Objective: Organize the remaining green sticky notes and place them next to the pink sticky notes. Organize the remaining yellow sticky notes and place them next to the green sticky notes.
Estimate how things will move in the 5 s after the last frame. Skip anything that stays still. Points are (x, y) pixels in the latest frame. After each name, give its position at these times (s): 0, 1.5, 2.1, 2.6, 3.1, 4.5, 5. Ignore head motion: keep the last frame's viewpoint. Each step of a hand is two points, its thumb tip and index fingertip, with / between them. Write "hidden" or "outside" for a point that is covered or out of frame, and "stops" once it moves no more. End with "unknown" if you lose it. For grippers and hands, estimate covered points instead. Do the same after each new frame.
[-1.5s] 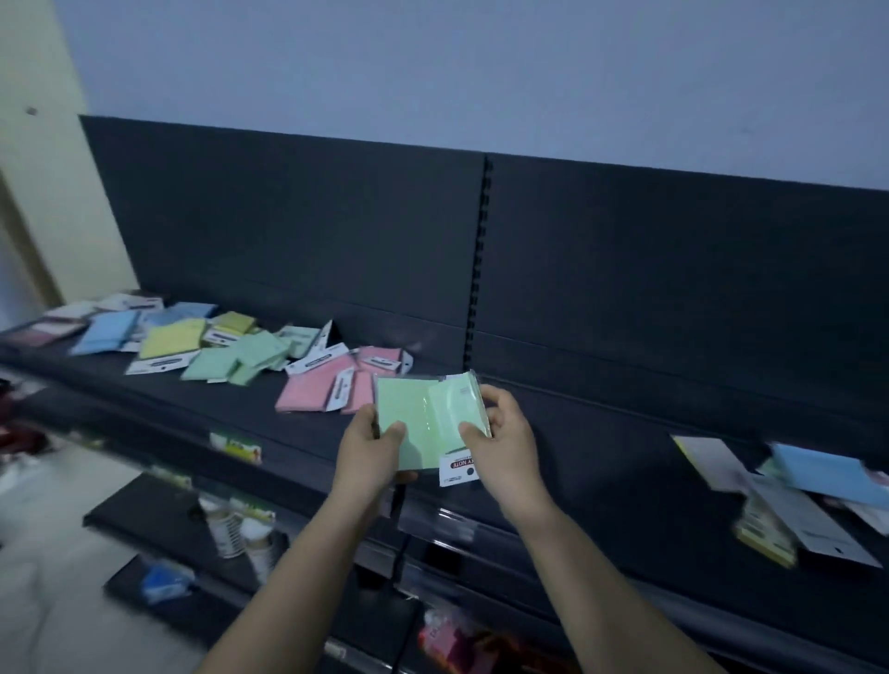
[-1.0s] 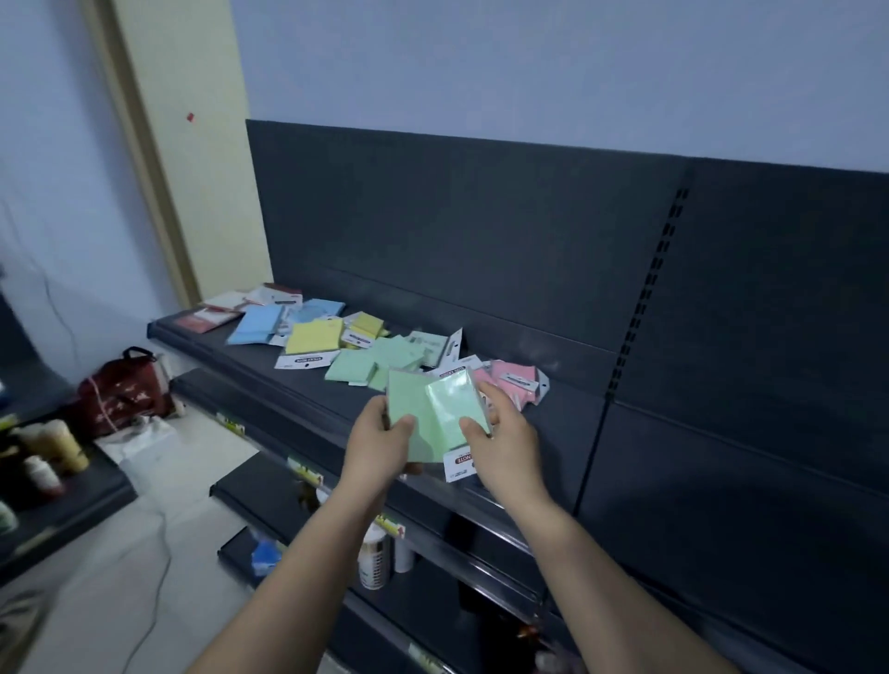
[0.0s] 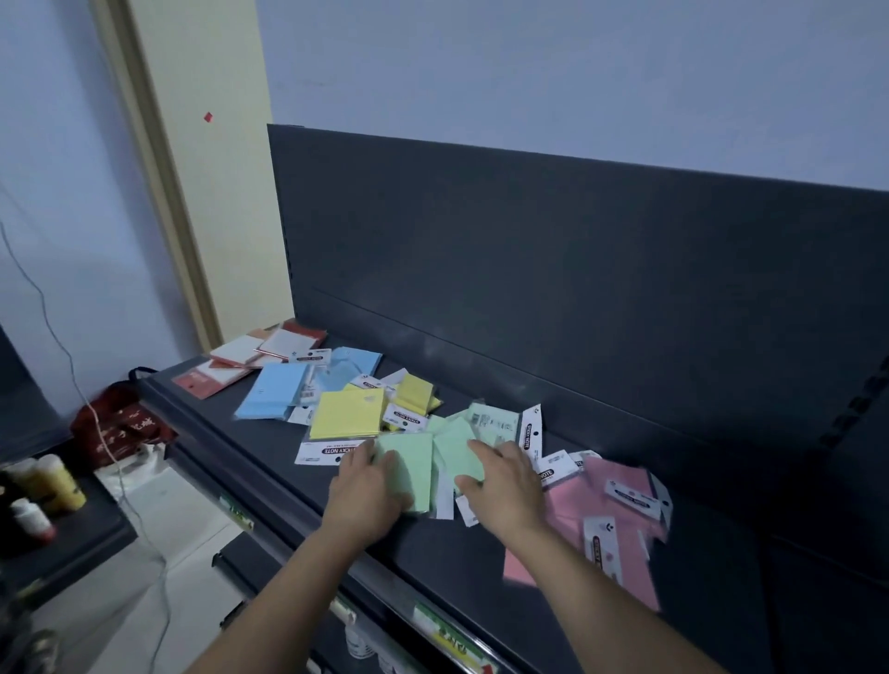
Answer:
large yellow sticky note pack: outside outside outside outside outside (550, 643) (389, 494)
small yellow sticky note pack: outside outside outside outside outside outside (446, 501)
left hand: (408, 495)/(395, 464) outside outside outside outside outside (362, 501)/(381, 505)
right hand: (461, 470)/(472, 434) outside outside outside outside outside/(670, 614) (456, 512)/(455, 487)

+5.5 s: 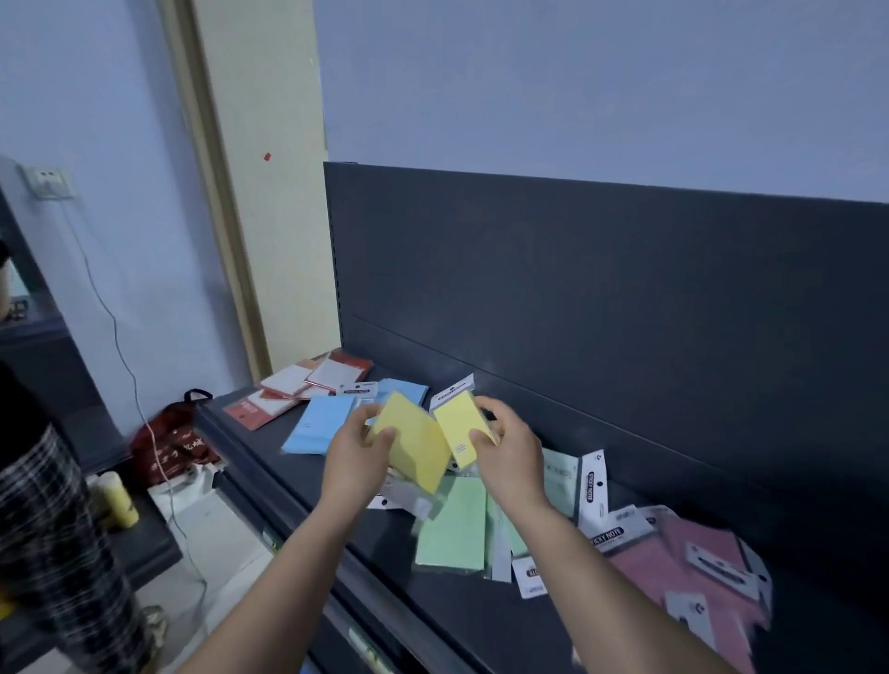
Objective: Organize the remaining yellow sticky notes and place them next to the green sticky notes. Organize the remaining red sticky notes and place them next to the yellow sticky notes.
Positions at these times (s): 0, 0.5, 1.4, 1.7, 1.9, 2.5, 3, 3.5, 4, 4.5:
large yellow sticky note pack: (413, 441) (407, 444) (388, 445) stops
left hand: (389, 422)/(383, 403) (401, 437)/(380, 402) (437, 459)/(445, 428) (528, 468)/(537, 429) (615, 537)/(634, 493) outside unknown
right hand: (477, 432)/(470, 400) (462, 433)/(469, 408) (491, 452)/(510, 418) (593, 504)/(619, 463) (763, 605)/(800, 552) unknown

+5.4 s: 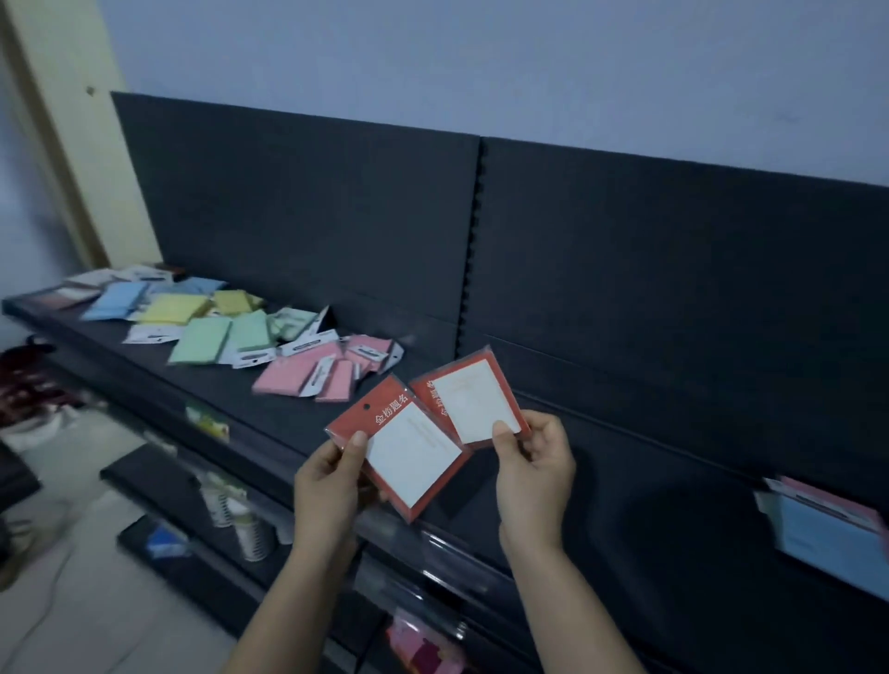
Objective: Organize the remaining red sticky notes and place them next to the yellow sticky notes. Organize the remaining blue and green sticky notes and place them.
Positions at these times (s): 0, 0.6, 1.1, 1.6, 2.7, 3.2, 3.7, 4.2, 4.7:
red and white sticky note pack: (401, 446) (171, 402) (91, 328) (55, 278) (90, 290) (79, 291) stops
red and white sticky note pack: (472, 400) (230, 346) (146, 289) (109, 248) (151, 274) stops
left hand: (362, 434)/(378, 442) (115, 392)/(136, 398) (42, 311)/(60, 318) (16, 265)/(29, 269) (98, 274)/(98, 263) (130, 287)/(137, 265) (227, 305)/(238, 274) (304, 384)/(322, 352) (496, 409)/(519, 373)
right hand: (498, 426)/(507, 419) (242, 376)/(262, 313) (152, 314)/(167, 256) (119, 257)/(115, 241) (142, 272)/(161, 266) (167, 262)/(183, 244) (266, 313)/(285, 288) (361, 385)/(393, 353) (544, 469)/(592, 441)

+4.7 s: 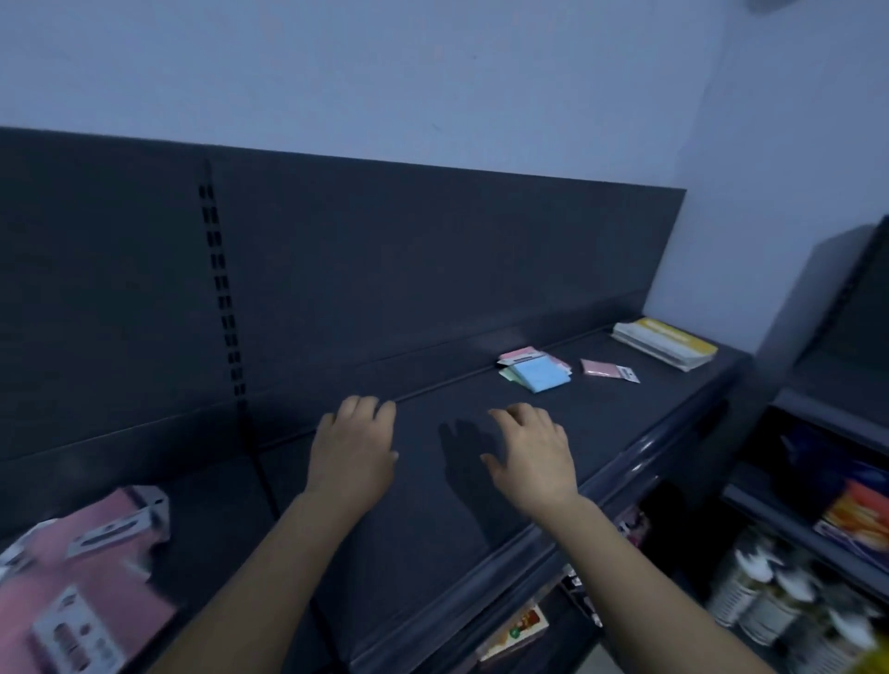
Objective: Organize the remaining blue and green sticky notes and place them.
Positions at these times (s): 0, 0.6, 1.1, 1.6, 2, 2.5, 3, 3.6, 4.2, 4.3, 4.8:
small green sticky note pack: (508, 375) (508, 375) (513, 376) (517, 378) (513, 383) (467, 389) (421, 483) outside outside outside outside
blue sticky note pack: (540, 372) (540, 372) (547, 373) (564, 402) (561, 411) (530, 403) (486, 438) outside outside outside outside
left hand: (401, 440)/(392, 395) (527, 386)/(516, 366) (552, 393)/(526, 363) (540, 382)/(520, 363) (515, 379)/(511, 382) (472, 396)/(463, 382) (422, 492)/(425, 500) outside outside outside unknown
right hand: (481, 447)/(488, 402) (565, 398)/(569, 373) (569, 375)/(571, 360) (566, 385)/(566, 376) (560, 395)/(567, 386) (530, 384)/(539, 375) (486, 416)/(497, 401) (174, 645)/(198, 615) outside outside outside

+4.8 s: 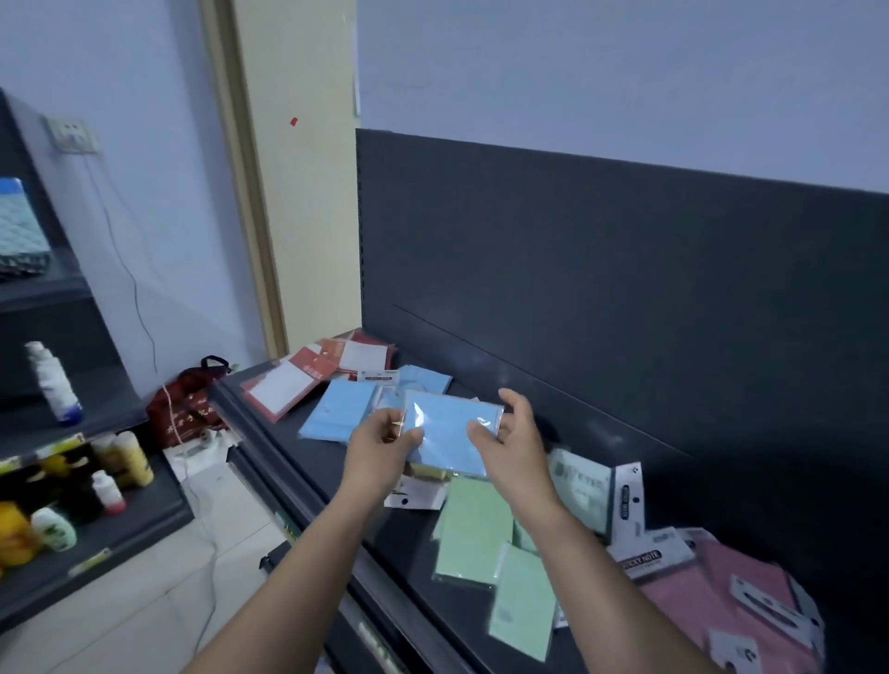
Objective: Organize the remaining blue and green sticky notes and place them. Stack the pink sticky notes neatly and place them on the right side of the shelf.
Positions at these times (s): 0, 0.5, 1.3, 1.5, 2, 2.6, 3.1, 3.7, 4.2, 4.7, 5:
blue sticky note pack: (450, 432) (369, 386) stops
left hand: (418, 431)/(415, 426) (356, 395)/(344, 377) (442, 383)/(445, 357) (509, 429)/(513, 399) outside unknown
right hand: (469, 423)/(488, 390) (391, 386)/(401, 365) (488, 399)/(509, 369) (581, 446)/(605, 409) outside unknown

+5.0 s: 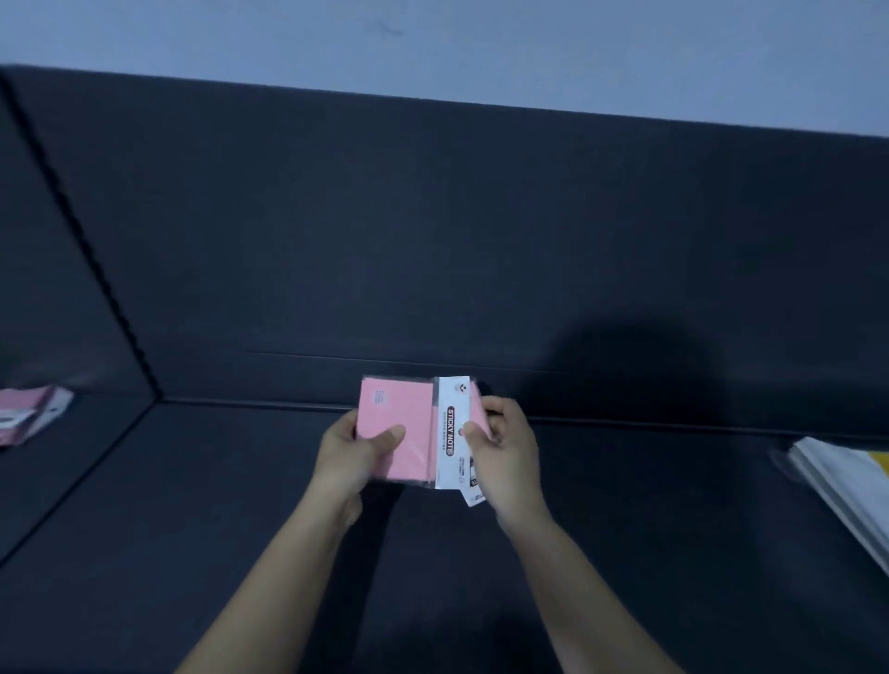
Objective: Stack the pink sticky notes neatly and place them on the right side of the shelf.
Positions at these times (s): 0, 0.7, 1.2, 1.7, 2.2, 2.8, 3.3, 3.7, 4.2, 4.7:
large pink sticky note pack: (403, 429) outside outside outside outside outside outside outside stops
small pink sticky note pack: (478, 431) (76, 487) outside (31, 415) (39, 446) (50, 490) (46, 463) (43, 463) (5, 457) (4, 457)
pile of pink sticky note packs: (28, 413) (28, 413) (28, 413) (28, 413) outside outside outside stops
left hand: (402, 432)/(392, 415) outside outside outside outside outside outside outside outside outside
right hand: (470, 426)/(471, 408) (25, 487)/(16, 465) outside outside (4, 429)/(35, 410) outside/(1, 408) (118, 408)/(115, 395) (49, 445)/(86, 442) outside outside

